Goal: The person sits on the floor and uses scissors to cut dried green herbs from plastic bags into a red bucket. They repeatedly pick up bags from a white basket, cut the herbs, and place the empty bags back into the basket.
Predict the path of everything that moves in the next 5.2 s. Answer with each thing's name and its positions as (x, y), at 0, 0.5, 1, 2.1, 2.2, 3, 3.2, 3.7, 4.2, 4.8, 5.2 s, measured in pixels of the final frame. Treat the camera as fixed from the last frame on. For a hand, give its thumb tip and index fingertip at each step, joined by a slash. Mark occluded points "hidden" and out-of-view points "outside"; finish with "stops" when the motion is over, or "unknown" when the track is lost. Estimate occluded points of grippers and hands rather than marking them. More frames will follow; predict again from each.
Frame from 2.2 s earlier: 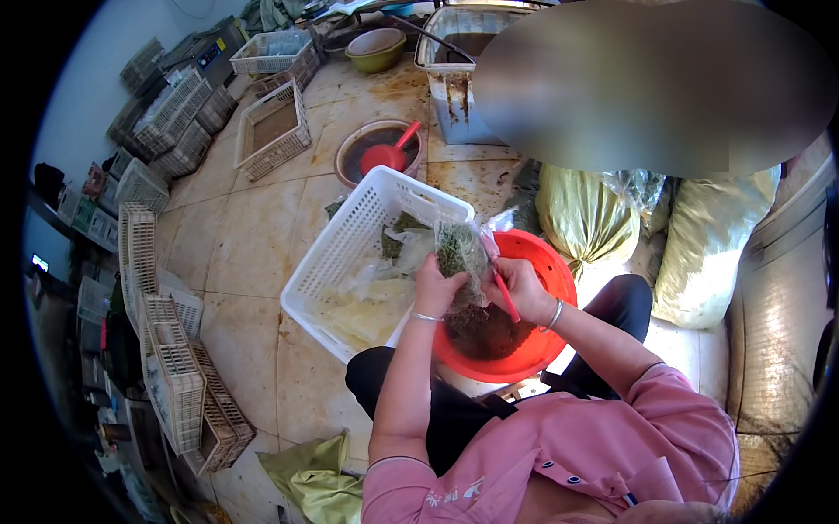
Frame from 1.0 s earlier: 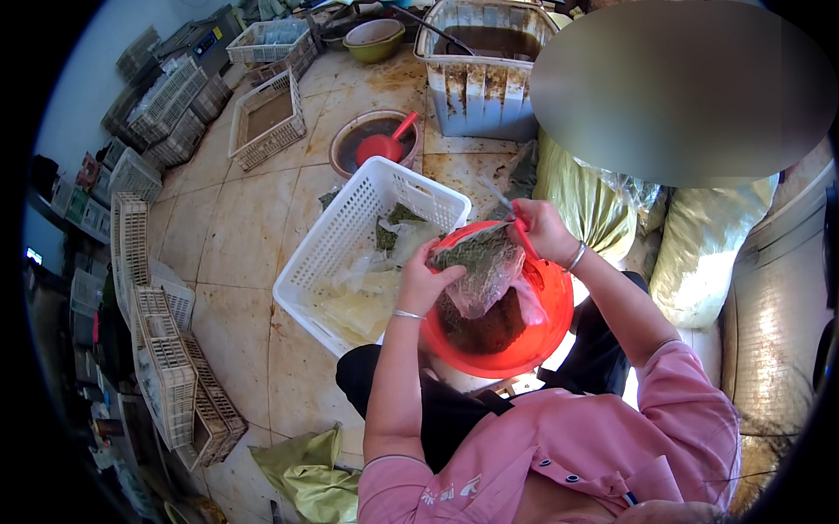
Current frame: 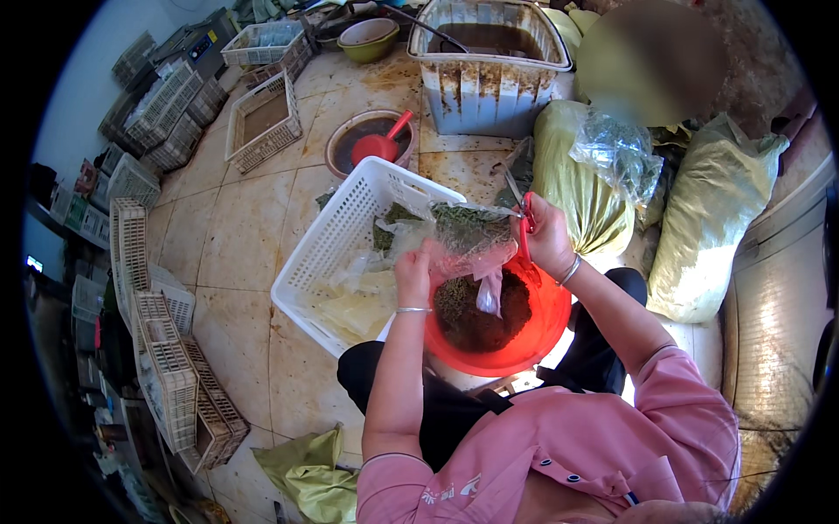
red-handled scissors: (522, 210) (515, 222) (528, 219) (494, 234) (494, 230) (502, 191) (541, 197) (560, 229) (535, 244) (536, 249) (533, 254)
clear plastic herb bag: (472, 238) (460, 236) (466, 237) (494, 274) (491, 270) (424, 245) (353, 241) (371, 295) (371, 295) hidden hidden
left hand: (434, 245)/(434, 247) (435, 248)/(439, 244) (449, 255)/(452, 242) (445, 267)/(428, 256) (445, 266)/(428, 254) (391, 244)/(378, 247) (321, 244)/(319, 251) (329, 292)/(307, 290) (391, 319)/(387, 308) (371, 259)/(371, 248) (353, 269)/(353, 270)
right hand: (518, 216)/(521, 215) (507, 233)/(515, 234) (519, 232)/(532, 227) (494, 246)/(502, 246) (494, 243)/(503, 244) (499, 207)/(505, 203) (537, 210)/(543, 209) (545, 227)/(550, 231) (534, 251)/(542, 248) (535, 256)/(540, 249) (534, 259)/(538, 253)

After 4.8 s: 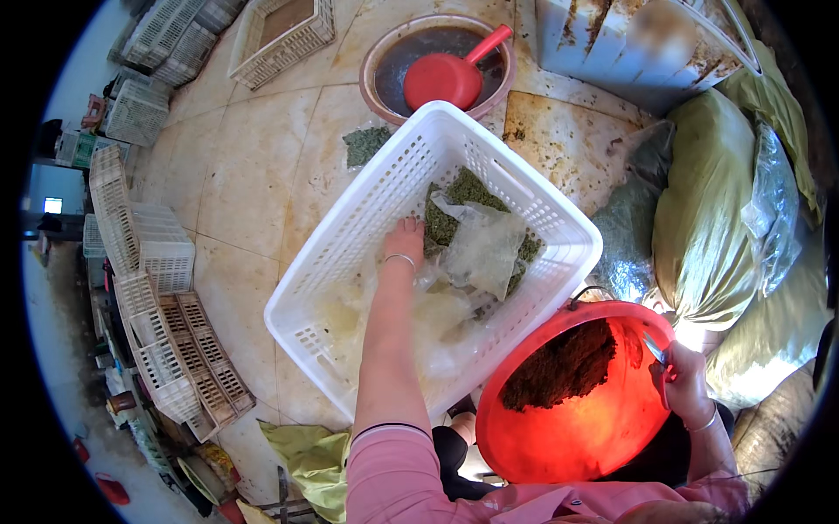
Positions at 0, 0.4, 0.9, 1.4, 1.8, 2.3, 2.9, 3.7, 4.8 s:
red-handled scissors: (663, 360) (657, 365) (652, 377) (657, 431) (621, 452) (633, 460) (618, 461) hidden (638, 437)
clear plastic herb bag: hidden (410, 273) (437, 310) (587, 408) (585, 388) (540, 373) (548, 369) (567, 396) (570, 408)
left hand: (415, 243)/(417, 226) (389, 260)/(389, 260) (381, 343)/(379, 346) (553, 411)/(554, 405) (600, 490)/(612, 414) (523, 439)/(528, 379) (540, 429)/(534, 365) (572, 460)/(576, 399) (582, 468)/(590, 405)
right hand: (657, 368)/(669, 368) (655, 372)/(664, 370) (630, 398)/(643, 388) (631, 453)/(632, 428) (606, 464)/(630, 446) (616, 481)/(614, 456) (605, 474)/(609, 473) unknown

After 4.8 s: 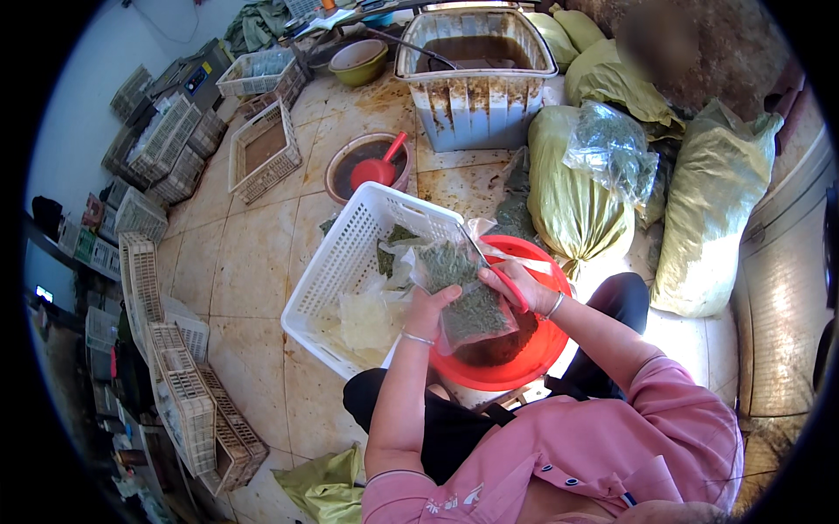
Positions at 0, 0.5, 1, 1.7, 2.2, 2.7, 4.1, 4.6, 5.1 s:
red-handled scissors: (489, 266) (503, 274) (494, 277) (541, 261) (531, 249) (522, 258) (511, 287) (509, 292) (503, 295)
clear plastic herb bag: (460, 288) (457, 289) (462, 282) (461, 297) (401, 293) (369, 311) hidden hidden hidden
empty yellowish plastic bag: hidden hidden hidden hidden hidden hidden (388, 286) (370, 264) (367, 253)
left hand: (459, 290)/(451, 261) (450, 281)/(446, 263) (459, 285)/(460, 268) (450, 285)/(449, 273) (394, 286)/(394, 275) (346, 313)/(325, 295) (391, 326)/(381, 331) (385, 296)/(375, 296) (412, 292)/(411, 282)
right hand: (481, 272)/(484, 290) (495, 284)/(507, 301) (493, 290)/(499, 283) (531, 274)/(540, 273) (523, 260)/(529, 255) (513, 265)/(523, 266) (511, 295)/(516, 285) (512, 301)/(514, 289) (507, 302)/(508, 291)

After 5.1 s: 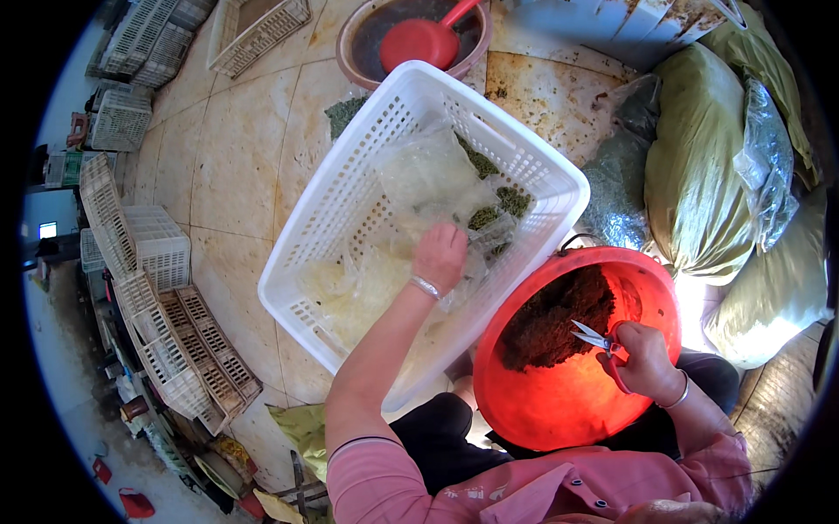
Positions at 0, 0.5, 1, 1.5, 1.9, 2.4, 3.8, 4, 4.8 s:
red-handled scissors: (608, 345) (609, 345) (605, 348) (604, 349) (601, 347) (604, 340) (566, 309) (413, 282) (545, 419)
clear plastic herb bag: hidden hidden hidden (454, 262) (456, 258) (425, 267) (441, 374) (350, 384) (332, 367)
left hand: (459, 252)/(460, 236) (392, 281)/(388, 279) (444, 295)/(445, 292) (419, 264)/(420, 259) (431, 284)/(422, 270) (415, 293)/(401, 275) (485, 406)/(411, 384) (402, 410)/(334, 396) (337, 389)/(316, 346)
right hand: (609, 358)/(618, 346) (611, 359)/(619, 346) (607, 361)/(617, 348) (607, 362)/(616, 349) (606, 362)/(614, 348) (608, 353)/(615, 346) (553, 335)/(566, 317) (411, 304)/(422, 285) (529, 444)/(527, 423)

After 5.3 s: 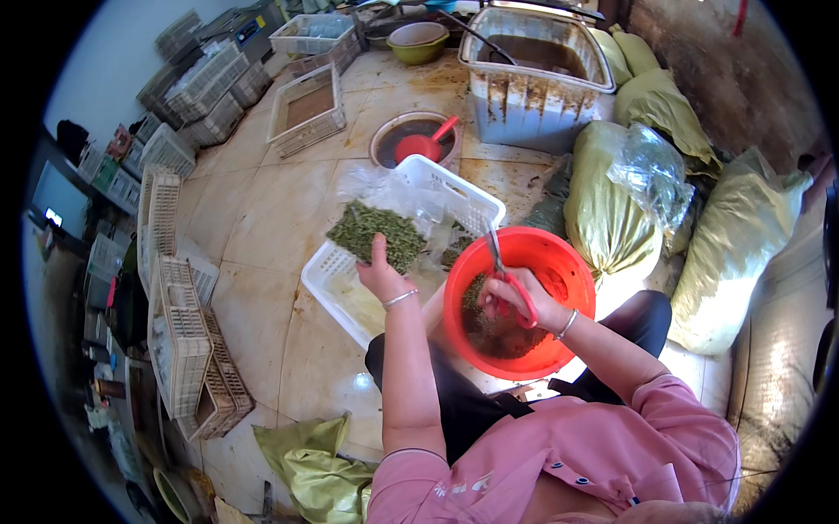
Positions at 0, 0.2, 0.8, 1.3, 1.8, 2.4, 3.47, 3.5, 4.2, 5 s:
red-handled scissors: (501, 274) (452, 243) (408, 271) (413, 276) (473, 298) (527, 279) (523, 251) (523, 250) (528, 231) (548, 249)
clear plastic herb bag: (380, 228) (336, 250) (330, 252) (331, 254) (364, 242) (470, 219) (479, 227) (479, 226) (486, 237) (490, 248)
left hand: (378, 237)/(365, 234) (335, 259)/(324, 257) (332, 263)/(319, 262) (335, 263)/(319, 262) (367, 250)/(354, 246) (468, 229)/(454, 219) (481, 242)/(467, 224) (481, 242)/(467, 224) (490, 253)/(478, 231) (484, 255)/(482, 244)
right hand: (487, 283)/(486, 297) (431, 262)/(435, 269) (400, 279)/(403, 280) (403, 286)/(407, 282) (464, 305)/(463, 309) (516, 280)/(521, 306) (519, 254)/(513, 279) (520, 254)/(514, 279) (519, 235)/(522, 257) (540, 254)/(540, 273)

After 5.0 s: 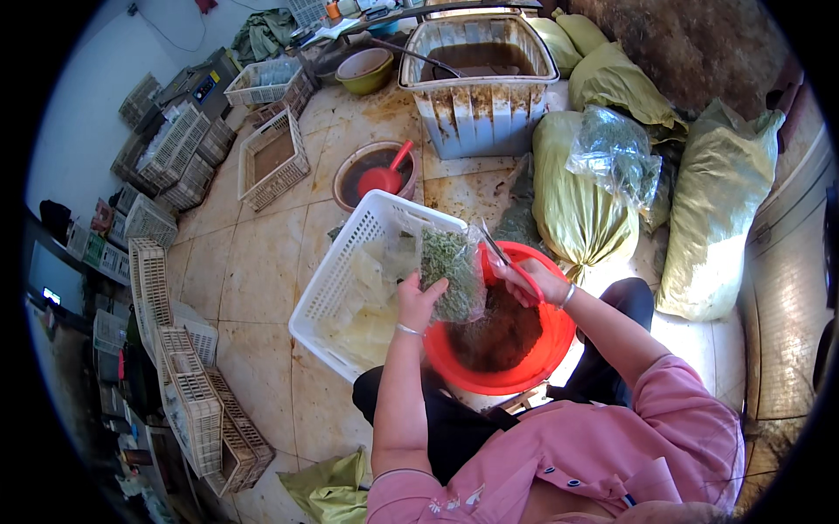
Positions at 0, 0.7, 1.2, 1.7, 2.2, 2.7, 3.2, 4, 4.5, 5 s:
red-handled scissors: (507, 263) (504, 267) (474, 280) (479, 261) (484, 258) (504, 250) (534, 233) (530, 236) (547, 246) (474, 263)
clear plastic herb bag: (451, 274) (461, 279) (473, 301) (480, 296) (481, 297) (481, 292) (483, 286) (487, 284) (487, 287) (475, 309)
left hand: (445, 282)/(442, 271) (455, 293)/(446, 273) (463, 304)/(460, 278) (468, 304)/(463, 277) (466, 307)/(460, 279) (441, 305)/(439, 293) (432, 289)/(433, 274) (442, 287)/(434, 260) (447, 274)/(446, 269) (464, 279)/(461, 275)
right hand: (499, 271)/(505, 288) (497, 275)/(502, 269) (480, 282)/(480, 272) (488, 269)/(489, 260) (482, 271)/(485, 265) (500, 264)/(504, 261) (522, 251)/(524, 252) (519, 257)/(520, 259) (537, 251)/(541, 250) (477, 274)/(475, 266)

